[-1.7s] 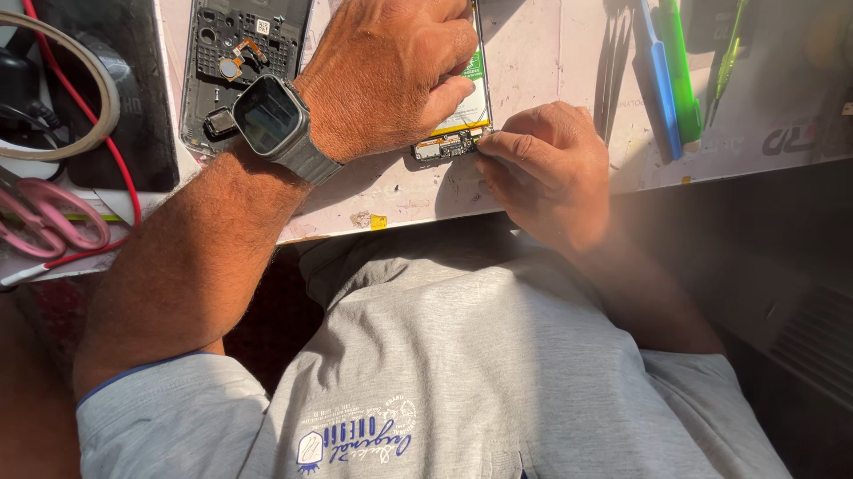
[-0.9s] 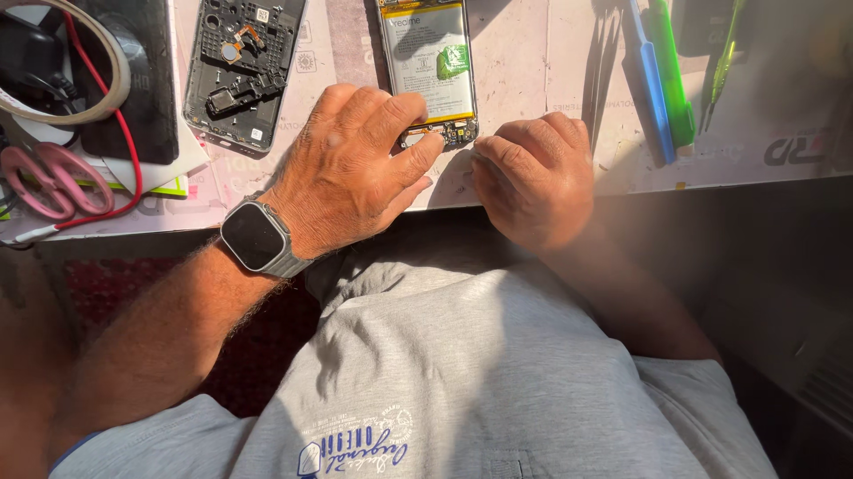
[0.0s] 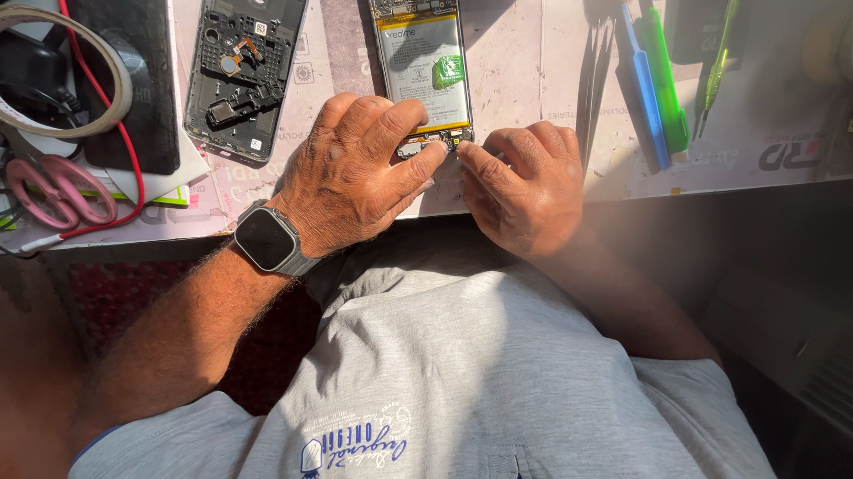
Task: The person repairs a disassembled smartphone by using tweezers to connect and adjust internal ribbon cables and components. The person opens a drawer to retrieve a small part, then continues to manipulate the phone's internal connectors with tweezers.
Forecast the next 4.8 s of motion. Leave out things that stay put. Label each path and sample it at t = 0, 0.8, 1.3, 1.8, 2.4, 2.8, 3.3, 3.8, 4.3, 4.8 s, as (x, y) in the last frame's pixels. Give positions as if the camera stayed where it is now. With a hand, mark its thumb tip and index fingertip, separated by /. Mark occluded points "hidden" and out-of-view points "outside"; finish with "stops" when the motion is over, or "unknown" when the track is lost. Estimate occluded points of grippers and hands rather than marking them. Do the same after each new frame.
opened smartphone with exposed battery: (422, 69) (426, 69) (427, 65) (427, 50) (443, 3) stops
small black circuit board: (446, 142) (459, 153) (459, 146) (456, 141) (479, 115) (470, 97) stops
wooden drawer with metal handle: hidden hidden hidden hidden hidden hidden hidden hidden (243, 242) (261, 192)
left hand: (427, 183)/(443, 145) (430, 183)/(436, 138) (429, 186)/(433, 135) (432, 181)/(436, 133) (405, 173)/(368, 181) (410, 142)/(382, 147) (428, 137)/(403, 142) (414, 147)/(384, 156) (394, 276)/(369, 294) (262, 195)/(257, 188)
right hand: (472, 174)/(461, 146) (479, 170)/(477, 139) (463, 163)/(472, 130) (477, 151)/(475, 122) (517, 118)/(505, 100) (519, 126)/(522, 108) (530, 126)/(532, 105) (520, 104)/(517, 86) (486, 87)/(493, 74) (491, 74)/(497, 57)

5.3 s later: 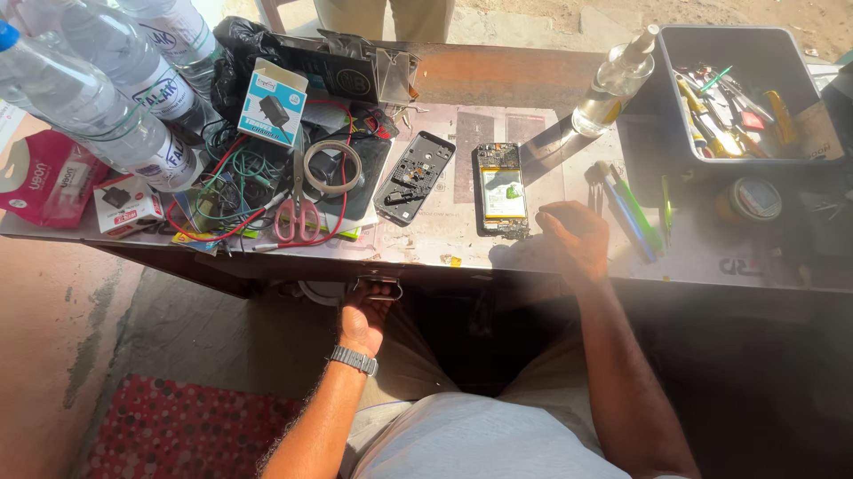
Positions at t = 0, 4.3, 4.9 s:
wooden drawer with metal handle: (378, 282) (394, 329) (394, 329)
right hand: (542, 218)/(542, 213) (440, 334)/(436, 327) unknown

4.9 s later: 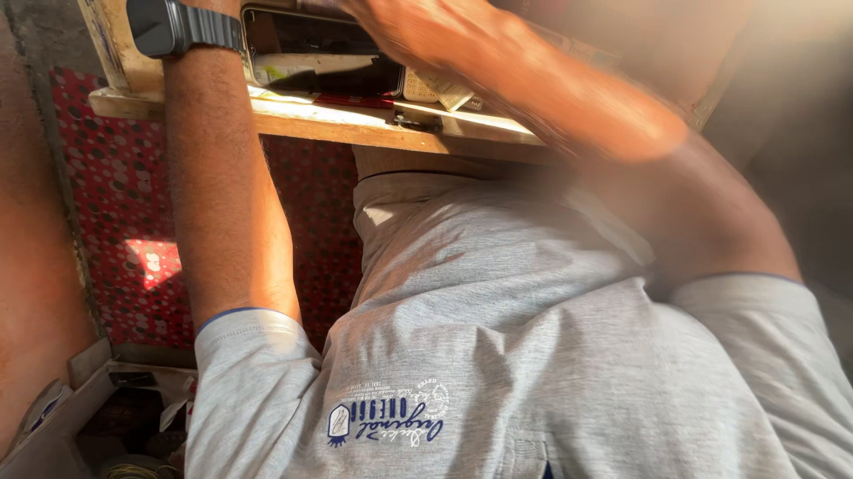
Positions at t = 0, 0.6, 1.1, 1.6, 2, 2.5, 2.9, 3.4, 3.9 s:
wooden drawer with metal handle: (407, 80) (407, 80) (407, 80) (407, 80) (407, 80) (407, 80) (407, 80) (420, 32) (397, 59)
black smartphone with glossy screen: (323, 53) (323, 53) (323, 53) (323, 53) (308, 54) (291, 18) (299, 6) (290, 31) (290, 31)

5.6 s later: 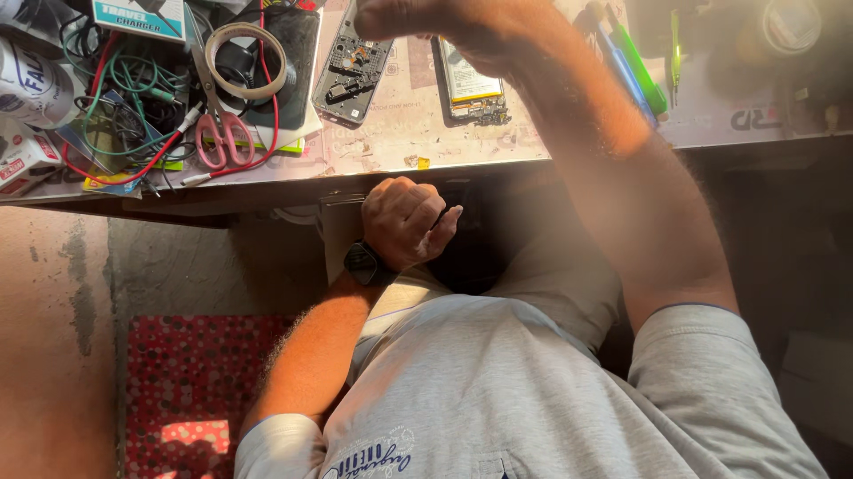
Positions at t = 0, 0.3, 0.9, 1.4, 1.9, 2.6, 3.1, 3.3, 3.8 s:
small black circuit board: (489, 118) (489, 118) (489, 118) (489, 118) (489, 118) (483, 91) (480, 97) (502, 101) (500, 120)
left hand: (455, 204)/(436, 207) (430, 127)/(405, 147) (441, 121)/(418, 128) (429, 111)/(402, 126) (426, 95)/(409, 89) (432, 105)/(426, 64) (427, 86)/(422, 50) (430, 88)/(425, 52) (434, 92)/(431, 59)

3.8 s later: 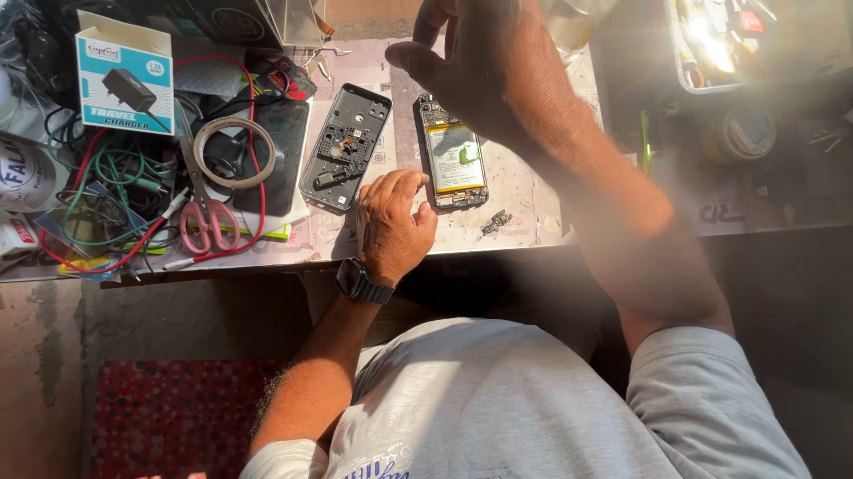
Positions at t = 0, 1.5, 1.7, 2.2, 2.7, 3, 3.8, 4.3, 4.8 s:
metal tweezers: (558, 153) (558, 153) (558, 153) (558, 153) (558, 153) (558, 157) (540, 191) (515, 215) (503, 212)
left hand: (427, 202)/(425, 174) (442, 165)/(432, 165) (441, 165)/(429, 163) (444, 164)/(441, 147) (438, 176)/(432, 149) (442, 169)/(426, 144) (443, 180)/(418, 123) (441, 179)/(434, 143) (441, 186)/(445, 172)
right hand: (405, 59)/(439, 45) (473, 175)/(473, 159) (481, 181)/(478, 160) (517, 194)/(518, 180) (572, 178)/(581, 158) (564, 173)/(551, 160) (530, 202)/(531, 190) (505, 235)/(500, 221) (492, 228)/(490, 216)

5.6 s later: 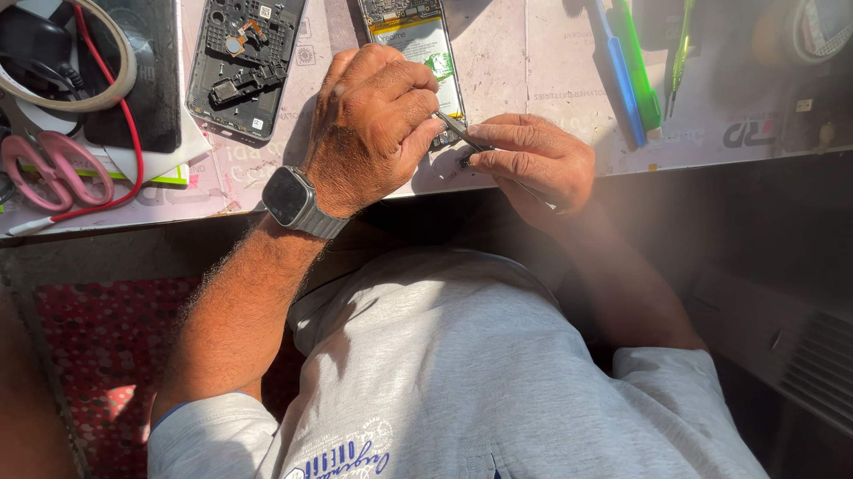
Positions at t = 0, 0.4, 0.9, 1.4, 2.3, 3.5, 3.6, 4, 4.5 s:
opened smartphone with exposed battery: (418, 59) (426, 58) (423, 56) (422, 50) (439, 65) (439, 63) (440, 62) (440, 70) (441, 64)
small black circuit board: (468, 157) (468, 157) (468, 157) (468, 157) (468, 157) (448, 146) (447, 148) (453, 144) (452, 140)
metal tweezers: (496, 160) (521, 163) (524, 164) (524, 160) (532, 91) stops
left hand: (440, 124)/(432, 110) (429, 110)/(429, 110) (435, 112)/(439, 109) (448, 130)/(440, 119) (452, 123)/(437, 120) (461, 127)/(445, 107) stops
right hand: (471, 163)/(474, 157) (500, 167)/(496, 154) (501, 168)/(506, 154) (499, 166)/(506, 150) (481, 205)/(488, 150) (455, 156)/(458, 140) (458, 155)/(459, 139) (458, 153)/(460, 140) (476, 153)/(471, 140)

